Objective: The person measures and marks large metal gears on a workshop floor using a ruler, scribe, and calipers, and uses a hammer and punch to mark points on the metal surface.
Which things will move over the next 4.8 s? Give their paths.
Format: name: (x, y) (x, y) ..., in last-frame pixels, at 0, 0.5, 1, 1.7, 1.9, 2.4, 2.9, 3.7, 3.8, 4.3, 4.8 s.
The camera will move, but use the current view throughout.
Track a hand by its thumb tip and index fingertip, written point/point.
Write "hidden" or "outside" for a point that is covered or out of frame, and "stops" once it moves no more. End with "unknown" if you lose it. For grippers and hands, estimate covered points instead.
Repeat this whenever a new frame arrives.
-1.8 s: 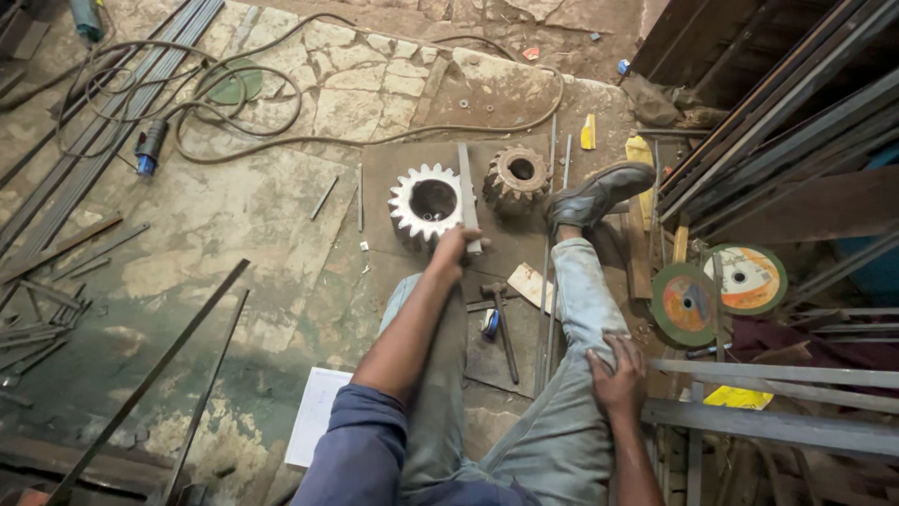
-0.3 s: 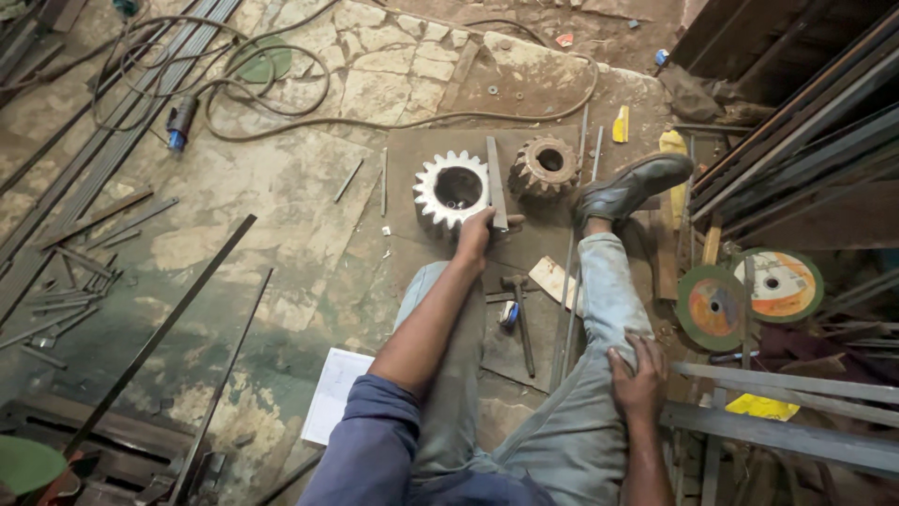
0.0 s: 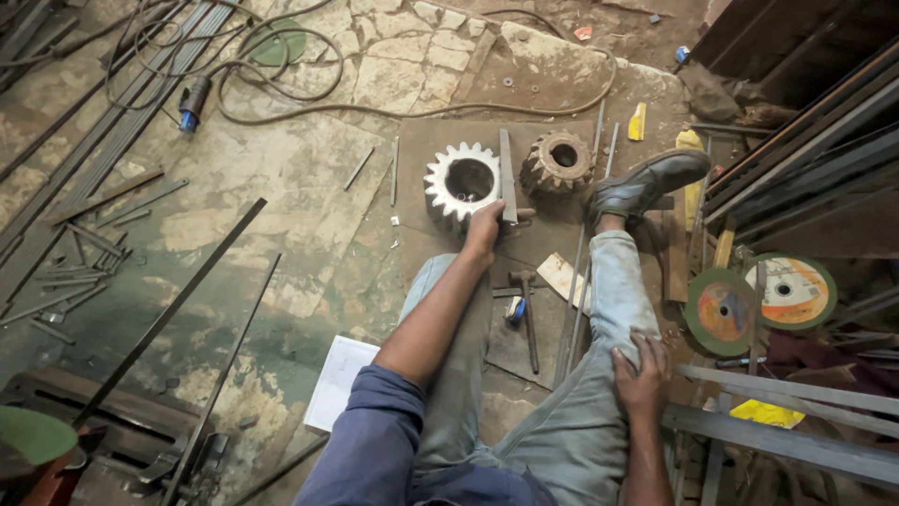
flat steel strip: (507, 174) (504, 176) (498, 177) (498, 177) (496, 175) (487, 173) (488, 174) (489, 176) (489, 172) (504, 170) (505, 163)
large hammer with steel pipe handle: hidden hidden hidden (673, 12) (673, 12) (675, 33) (668, 98) (625, 229) (586, 285) (506, 337) (520, 396)
left hand: (500, 201)/(520, 207) (496, 201)/(513, 202) (490, 200)/(506, 194) (487, 198)/(506, 195) (486, 197)/(503, 193) (473, 196)/(492, 197) (472, 194)/(493, 196) (461, 191)/(487, 198) (461, 187)/(488, 194) (490, 196)/(516, 197) (495, 179)/(522, 184)
right hand: (616, 351)/(633, 335) (617, 350)/(632, 336) (655, 282)/(638, 258) (702, 101)/(674, 85) (683, 72)/(710, 70) (626, 91)/(661, 64) (682, 126)/(652, 118) (586, 291)/(584, 272) (576, 285)/(576, 277) (492, 344)/(498, 343) (501, 342)/(491, 338)

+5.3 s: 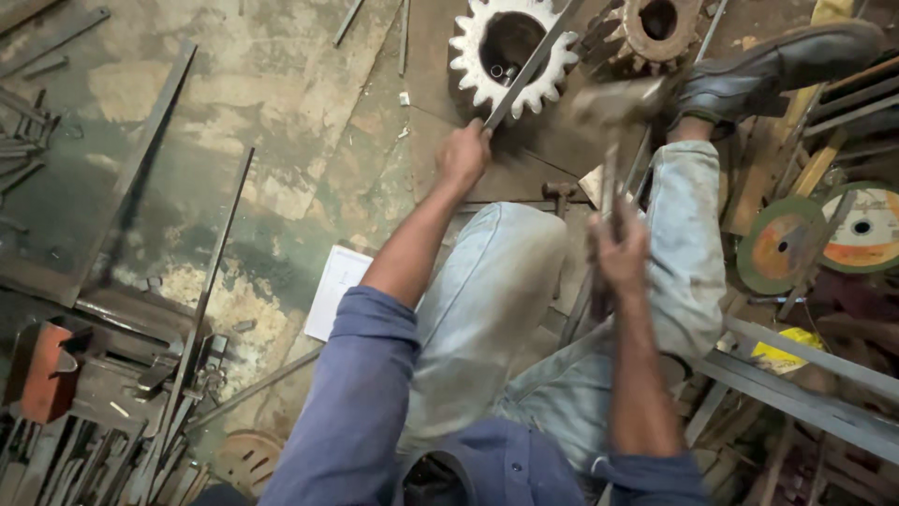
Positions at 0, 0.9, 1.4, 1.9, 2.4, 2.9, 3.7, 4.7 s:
flat steel strip: (535, 59) (514, 88) (535, 62) (599, 14) (540, 82) (540, 79) (533, 92) (583, 40)
large hammer with steel pipe handle: (612, 176) (581, 73) (565, 144) (566, 185) (576, 149) (635, 117) (583, 144) (572, 164)
left hand: (489, 133)/(482, 136) (449, 168)/(450, 162) (500, 137)/(513, 142) (595, 57)/(618, 75) (523, 132)/(528, 146) (508, 150)/(505, 162) (481, 193)/(478, 209) (575, 65)/(598, 80)
right hand: (593, 218)/(598, 206) (579, 125)/(580, 111) (566, 174)/(566, 191) (568, 210)/(556, 227) (584, 210)/(564, 226) (613, 199)/(592, 214) (583, 193)/(577, 216) (573, 205)/(565, 223)

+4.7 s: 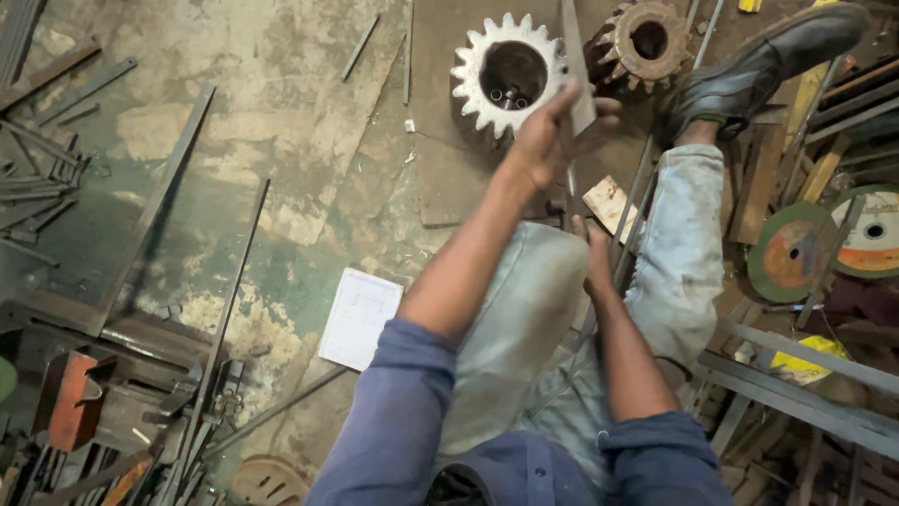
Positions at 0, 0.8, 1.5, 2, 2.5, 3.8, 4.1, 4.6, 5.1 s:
flat steel strip: (575, 63) (545, 101) (536, 101) (563, 62) (573, 50) (500, 169) (486, 193) (493, 184) (536, 123)
large hammer with steel pipe handle: (572, 180) (579, 142) (581, 163) (580, 164) (578, 172) (595, 124) (625, 85) (564, 203) (557, 201)
left hand: (569, 87)/(591, 100) (495, 190)/(497, 197) (482, 195)/(477, 200) (557, 98)/(580, 104) (562, 71)/(586, 83) (447, 253)/(448, 260) (433, 279)/(432, 291) (436, 255)/(428, 268) (487, 138)/(504, 169)
right hand: (576, 219)/(570, 237) (587, 196)/(579, 215) (586, 216)/(574, 234) (583, 217)/(571, 233) (580, 217)/(571, 229) (594, 183)/(588, 207) (610, 175)/(603, 189) (560, 253)/(553, 261) (554, 269)/(552, 283)

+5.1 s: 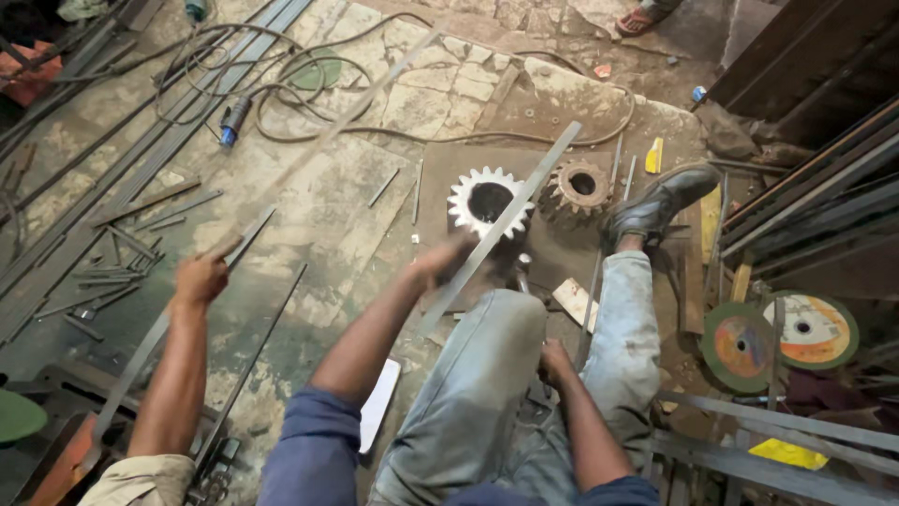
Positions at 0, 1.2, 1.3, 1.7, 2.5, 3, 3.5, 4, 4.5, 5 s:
flat steel strip: (503, 225) (454, 279) (447, 284) (455, 282) (489, 223) (424, 125) (480, 223) (500, 282) (554, 280) (579, 293)
large hammer with steel pipe handle: (525, 285) (551, 203) (548, 221) (610, 173) (544, 297) (543, 300) (545, 302) (609, 248) (789, 310) (794, 288)
left hand: (469, 233)/(483, 258) (430, 313)/(425, 313) (424, 321)/(419, 318) (423, 320)/(426, 299) (451, 304)/(437, 298) (440, 198)/(444, 203) (489, 218)/(486, 214) (514, 267)/(514, 258) (572, 284)/(564, 281) (604, 306)/(587, 300)
right hand: (527, 342)/(528, 354) (560, 243)/(560, 253) (555, 252)/(551, 269) (596, 225)/(585, 237) (537, 328)/(544, 337) (531, 330)/(537, 332) (531, 332)/(538, 337) (587, 330)/(579, 327) (764, 325)/(749, 313) (779, 313)/(755, 318)

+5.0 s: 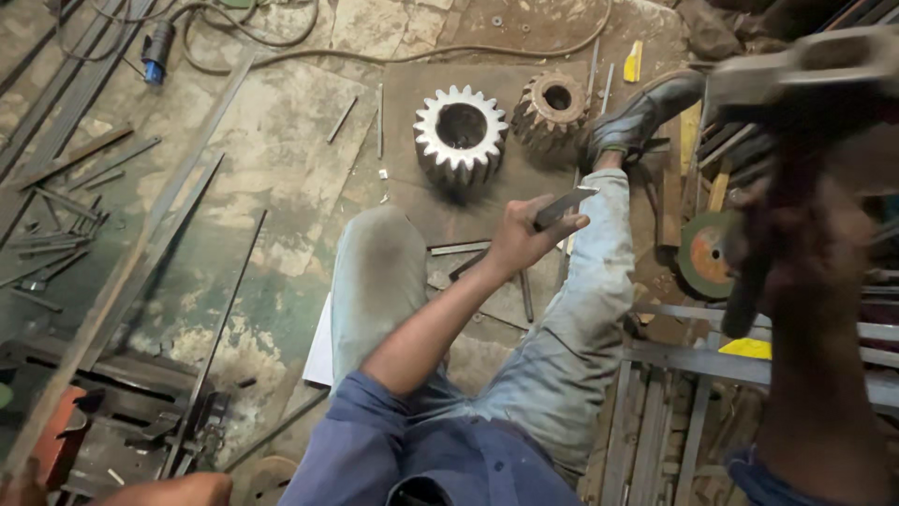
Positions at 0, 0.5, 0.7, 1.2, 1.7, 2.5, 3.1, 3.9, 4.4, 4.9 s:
flat steel strip: (556, 211) (545, 197) (544, 190) (488, 192) (494, 174) (501, 174) (487, 176) (494, 178) stops
large hammer with steel pipe handle: (787, 176) (762, 198) (651, 196) (590, 285) (584, 286) (579, 286) stops
left hand: (583, 222)/(565, 218) (576, 204)/(562, 200) (571, 201)/(556, 202) (512, 166)/(516, 175) (515, 158)/(508, 178) (521, 162)/(518, 182) (515, 154)/(503, 184) (518, 163)/(512, 185) (523, 165)/(519, 184) (528, 165)/(518, 189)
right hand: (770, 205)/(743, 214) (734, 227)/(728, 230) (661, 243)/(661, 237) (593, 307)/(592, 312) (586, 308)/(591, 305) stops

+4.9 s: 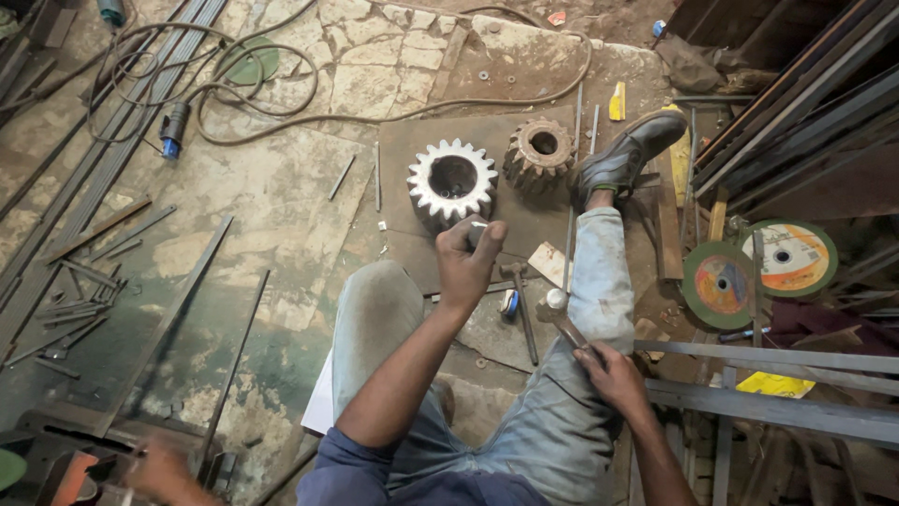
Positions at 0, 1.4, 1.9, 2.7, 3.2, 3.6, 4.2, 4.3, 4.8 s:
flat steel strip: (473, 240) (427, 265) (410, 290) (449, 204) (479, 154) (477, 184) (457, 180) (453, 183) (435, 234)
large hammer with steel pipe handle: (572, 332) (560, 190) (503, 229) (491, 277) (531, 383) (511, 331) (489, 271) (492, 269) (512, 246)
left hand: (500, 224)/(494, 245) (411, 287)/(408, 287) (409, 290)/(407, 289) (427, 272)/(430, 272) (484, 175)/(496, 187) (480, 201)/(485, 199) (439, 218)/(434, 229) (431, 233)/(428, 240) (382, 319)/(396, 290)
right hand: (578, 353)/(586, 348) (555, 228)/(553, 219) (506, 253)/(508, 267) (501, 322)/(498, 325) (508, 320)/(501, 319) (512, 321)/(505, 320) (514, 320)/(504, 321) (514, 318)/(502, 321) (521, 288)/(524, 270)

